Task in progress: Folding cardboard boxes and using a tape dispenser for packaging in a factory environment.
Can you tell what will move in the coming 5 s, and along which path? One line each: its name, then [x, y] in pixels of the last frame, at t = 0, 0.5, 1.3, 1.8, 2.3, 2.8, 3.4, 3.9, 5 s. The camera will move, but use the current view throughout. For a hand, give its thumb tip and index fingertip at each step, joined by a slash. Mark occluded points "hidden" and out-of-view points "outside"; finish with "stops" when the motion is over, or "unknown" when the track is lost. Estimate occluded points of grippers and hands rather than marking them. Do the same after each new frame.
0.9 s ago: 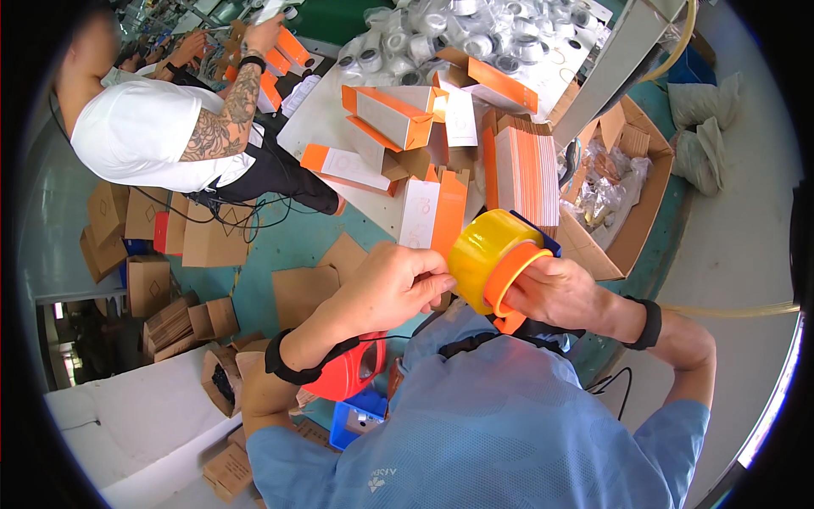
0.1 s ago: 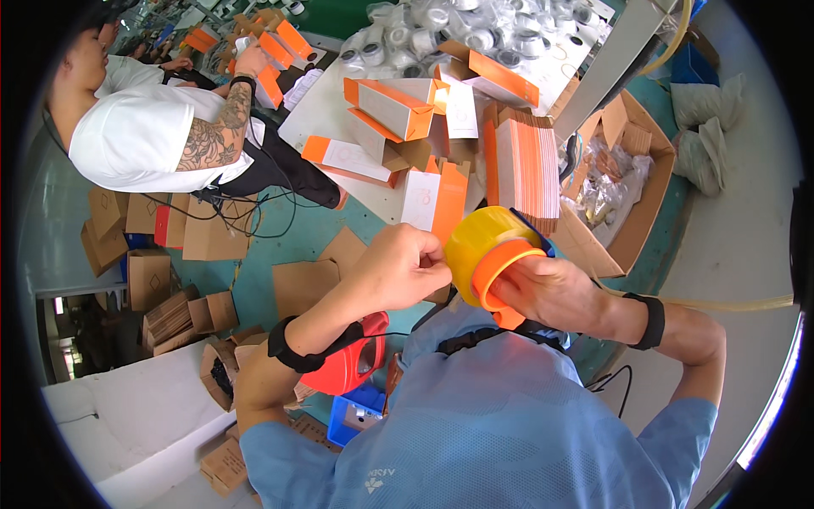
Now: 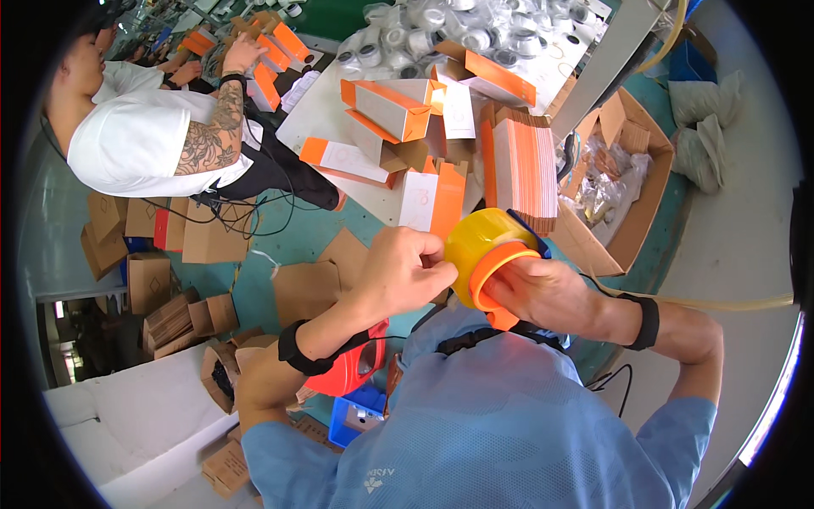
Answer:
orange tape dispenser with yellow tape roll: [496, 263] [507, 243] [506, 249] [505, 250] [508, 256] [508, 273] stops
left hand: [439, 267]/[429, 273] [434, 269]/[438, 263] [461, 264]/[463, 252] [456, 295]/[446, 278] [440, 263]/[436, 255] [457, 287]/[468, 279] [488, 267]/[488, 264] [490, 276]/[481, 246] [490, 282]/[493, 280]
right hand: [520, 263]/[487, 256] [521, 277]/[501, 254] [501, 290]/[493, 247] [499, 288]/[499, 254] [510, 291]/[508, 256] [519, 308]/[513, 278] [506, 304]/[512, 274] [521, 301]/[519, 268] [503, 309]/[513, 282]

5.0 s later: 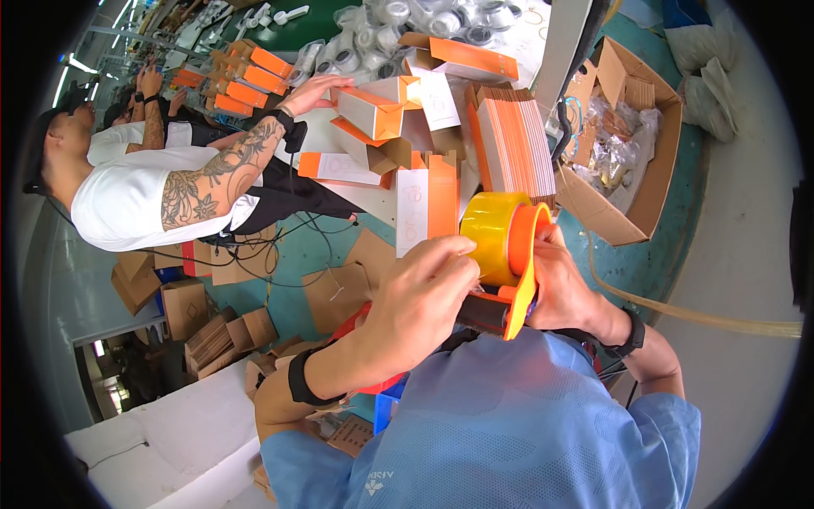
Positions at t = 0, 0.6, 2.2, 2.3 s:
left hand: [468, 277]/[466, 276] [468, 331]/[468, 325] [462, 351]/[460, 348] [460, 353]/[458, 350]
right hand: [496, 300]/[503, 271] [491, 311]/[494, 282] [487, 310]/[481, 268] [488, 310]/[482, 266]

